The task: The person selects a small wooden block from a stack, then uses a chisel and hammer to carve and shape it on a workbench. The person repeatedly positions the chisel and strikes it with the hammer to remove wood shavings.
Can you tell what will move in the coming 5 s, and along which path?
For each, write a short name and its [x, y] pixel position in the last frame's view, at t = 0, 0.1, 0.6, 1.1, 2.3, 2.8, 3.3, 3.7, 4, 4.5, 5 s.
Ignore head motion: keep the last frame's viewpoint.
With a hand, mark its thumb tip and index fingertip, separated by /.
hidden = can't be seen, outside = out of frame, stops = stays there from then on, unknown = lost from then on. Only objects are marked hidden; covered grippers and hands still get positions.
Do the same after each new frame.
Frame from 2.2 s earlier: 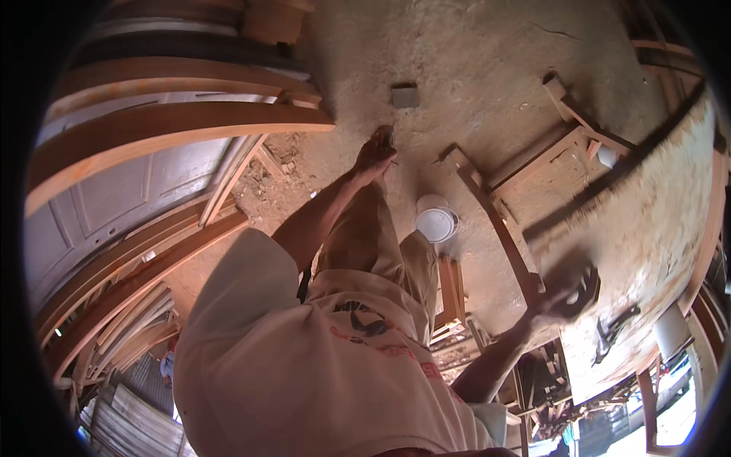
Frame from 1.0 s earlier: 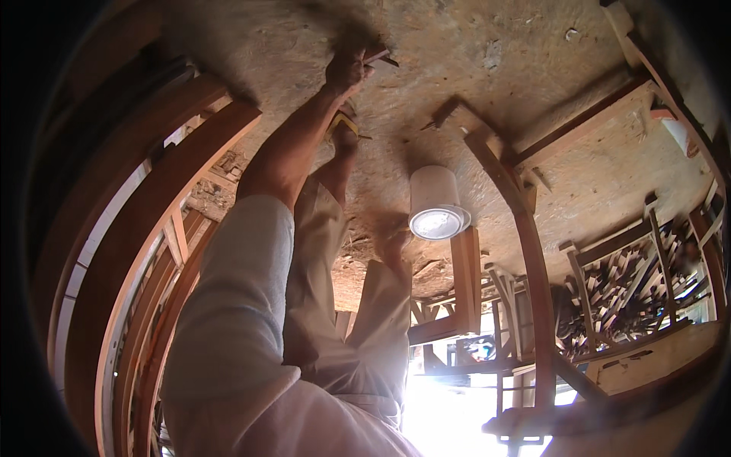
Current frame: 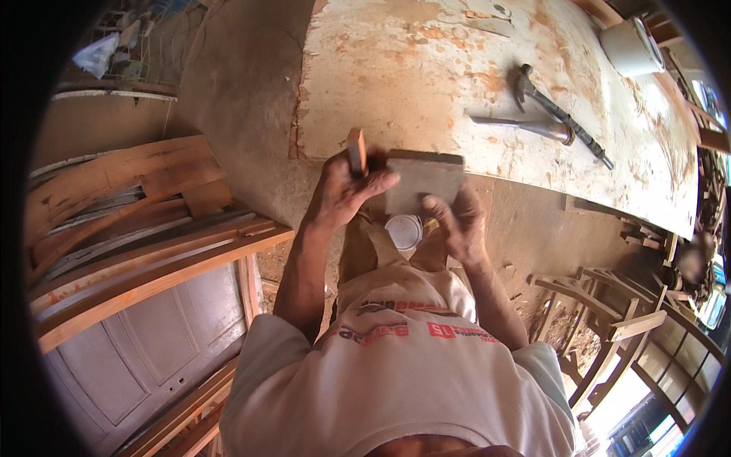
flat rectangular wooden block: [424, 181] [478, 172] [503, 183] [474, 131] [468, 122] stops
short wooden peg: [358, 152] [404, 119] [422, 105] [349, 118] [206, 166] [172, 101] [194, 31] outside outside outside outside
left hand: [394, 179]/[384, 162] [430, 146]/[420, 132] [438, 112]/[432, 103] [335, 104]/[367, 104] [187, 171]/[195, 167] [159, 96]/[173, 95] [187, 27]/[197, 27] outside outside outside outside
right hand: [424, 201]/[433, 171] [475, 194]/[483, 173] [503, 200]/[514, 184] [485, 138]/[499, 124] [234, 174]/[235, 155] [211, 101]/[217, 81] [313, 43]/[332, 32] [359, 55]/[377, 50] [348, 57]/[363, 51] outside outside

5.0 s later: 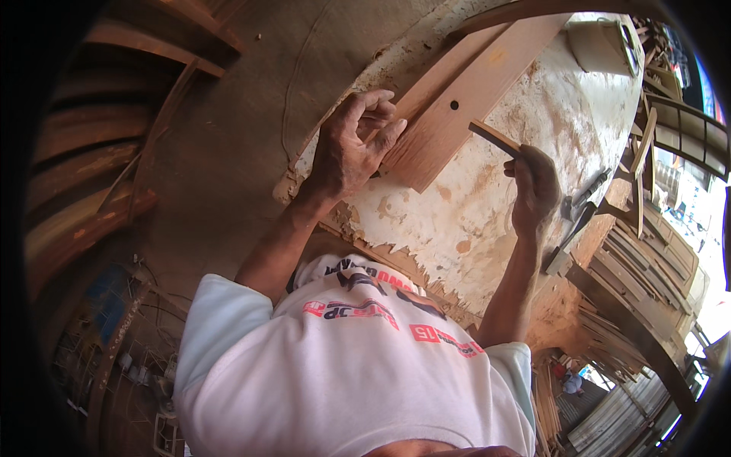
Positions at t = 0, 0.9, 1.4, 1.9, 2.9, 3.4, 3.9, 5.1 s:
short wooden peg: [496, 138] [478, 114] [475, 99] [454, 71] [449, 70] [444, 90] [472, 122] [457, 84]
left hand: [402, 126]/[393, 97] [400, 134]/[395, 104] [468, 113]/[473, 89] [465, 99]/[458, 80] [462, 100]/[453, 86] [454, 107]/[453, 93] [434, 126]/[426, 70] [434, 104]/[439, 94]
right hand: [520, 163]/[523, 148] [500, 134]/[501, 103] [486, 114]/[504, 82] [484, 225]/[498, 216] [486, 223]/[495, 219] [480, 129]/[523, 109] [482, 138]/[498, 116] [494, 97]/[490, 78]

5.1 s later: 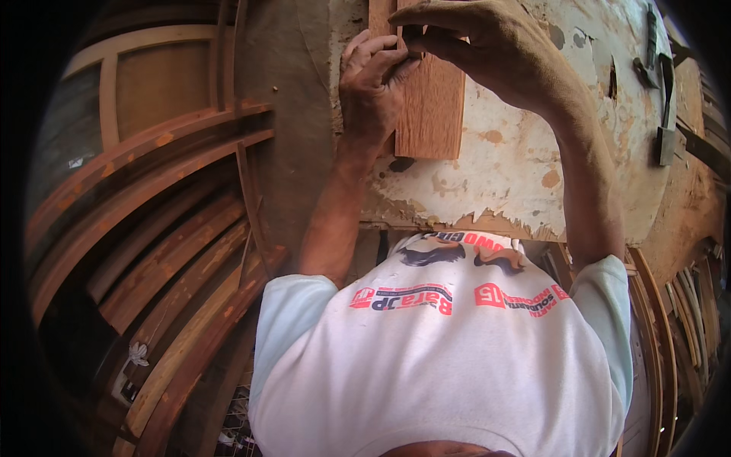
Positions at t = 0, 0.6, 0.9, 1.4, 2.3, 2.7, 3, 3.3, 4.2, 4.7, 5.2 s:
flat rectangular wooden block: [665, 146] [665, 146] [664, 142] [656, 141] [632, 215] [621, 228] [628, 229] [643, 228] [656, 225] [664, 212] [683, 170]
short wooden peg: [407, 34] [536, 87] [555, 115] stops
left hand: [414, 64]/[407, 54] [401, 63]/[386, 42] [418, 121]/[400, 102] [593, 217]/[596, 199] [622, 229]/[634, 211] [620, 237]/[615, 218] [621, 235]/[613, 208] [640, 251]/[628, 218] [657, 238]/[646, 235] [664, 221]/[656, 218] [683, 174]/[678, 168]
right hand: [416, 34]/[402, 16] [563, 100]/[570, 82] [656, 137]/[677, 141] [652, 141]/[676, 139] [631, 231]/[635, 221] [642, 236]/[647, 214] [634, 241]/[648, 225] [647, 230]/[650, 218] [653, 102]/[651, 79] [653, 80]/[649, 72] unknown

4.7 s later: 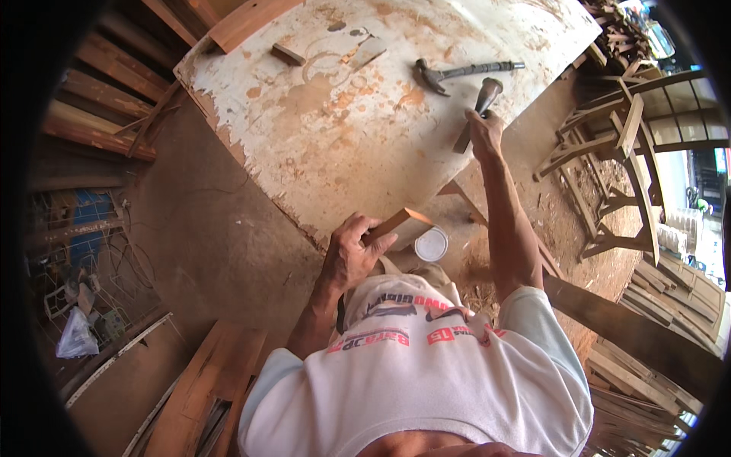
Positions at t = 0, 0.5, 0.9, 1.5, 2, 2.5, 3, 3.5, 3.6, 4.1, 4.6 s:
flat rectangular wooden block: [399, 227] [466, 195] [485, 183] [486, 189] [478, 183] [478, 178] [489, 183] [517, 198] stops
wooden-handled chisel: [479, 112] [569, 169] [592, 187] [570, 186] [552, 166] [562, 175] [560, 166] [544, 165] [524, 159] [530, 171] [535, 164]
black-handled claw hammer: [468, 71] [468, 71] [468, 71] [468, 71] [468, 71] [468, 71] [468, 71] [468, 71] [468, 71] [468, 71] [486, 92]
left hand: [393, 239]/[379, 228] [466, 201]/[454, 188] [485, 193]/[479, 175] [495, 191]/[482, 181] [486, 180]/[471, 176] [487, 179]/[467, 176] [496, 185]/[481, 171] [516, 181]/[517, 167] [518, 187]/[513, 167] [527, 188]/[521, 167] [526, 186]/[522, 168]
right hand: [468, 112]/[475, 116] [553, 163]/[556, 166] [560, 184]/[561, 181] [538, 187]/[541, 181] [528, 182]/[531, 163] [534, 191]/[538, 173] [531, 183]/[534, 166] [537, 197]/[534, 169] [551, 186]/[542, 156] [468, 72]/[464, 48] [466, 88]/[460, 81]

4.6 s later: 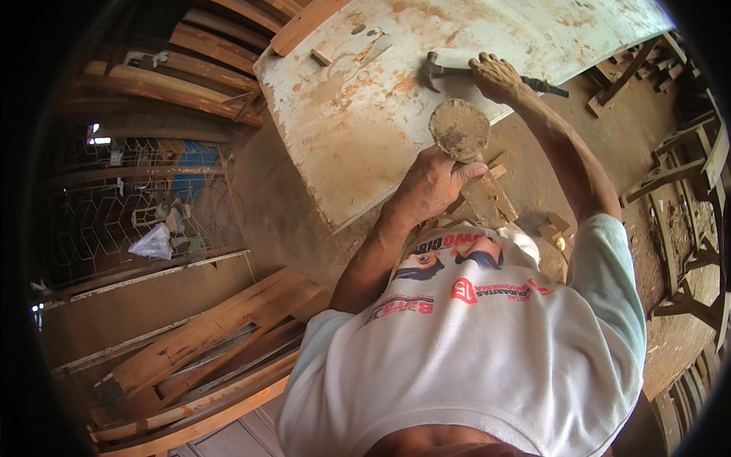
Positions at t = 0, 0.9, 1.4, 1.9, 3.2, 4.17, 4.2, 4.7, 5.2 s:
wooden-handled chisel: [461, 137] [471, 119] [497, 134] [484, 131] [489, 134] [492, 131] [489, 131] [492, 127] [494, 137]
black-handled claw hammer: [493, 75] [560, 173] [582, 191] [549, 212] [581, 188] [591, 186] [567, 183] [546, 179] [578, 149]
right hand: [479, 74]/[475, 67] [554, 146]/[554, 134] [579, 192]/[595, 150] [571, 213]/[580, 182] [585, 207]/[604, 163] [586, 204]/[598, 152] [577, 205]/[582, 151] [573, 200]/[578, 152] [596, 184]/[612, 135]

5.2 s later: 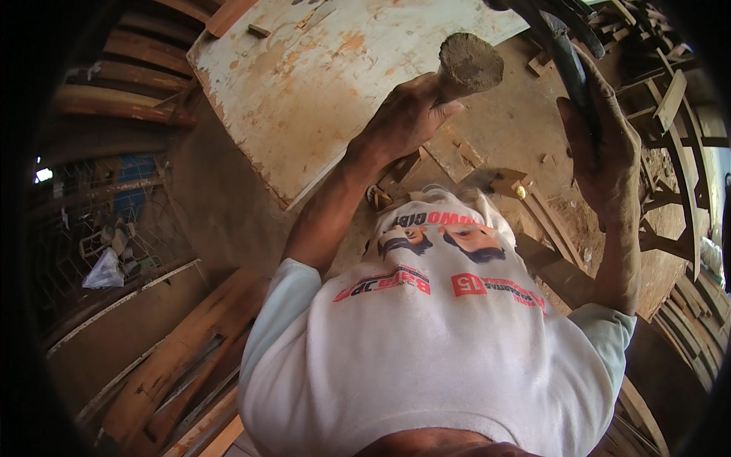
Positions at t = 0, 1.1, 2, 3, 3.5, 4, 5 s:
wooden-handled chisel: [464, 74] [467, 64] [409, 74] [404, 57] [433, 96] [467, 213] [479, 217]
black-handled claw hammer: [569, 66] [681, 86] [434, 30] [436, 41] stops
narrow wooden strip: hidden hidden hidden [438, 88] [428, 147] [423, 165] [416, 169]
left hand: [462, 107]/[457, 89] [466, 104]/[460, 88] [423, 97]/[418, 89] [410, 86]/[410, 87] [441, 129]/[423, 127] [436, 178]/[432, 165] [410, 160]/[422, 162]
right hand: [580, 107]/[592, 62] [642, 92]/[663, 59] [428, 37]/[427, 26] [436, 106]/[432, 99] [471, 133]/[453, 99] [483, 222]/[484, 207] [472, 249]/[479, 221]

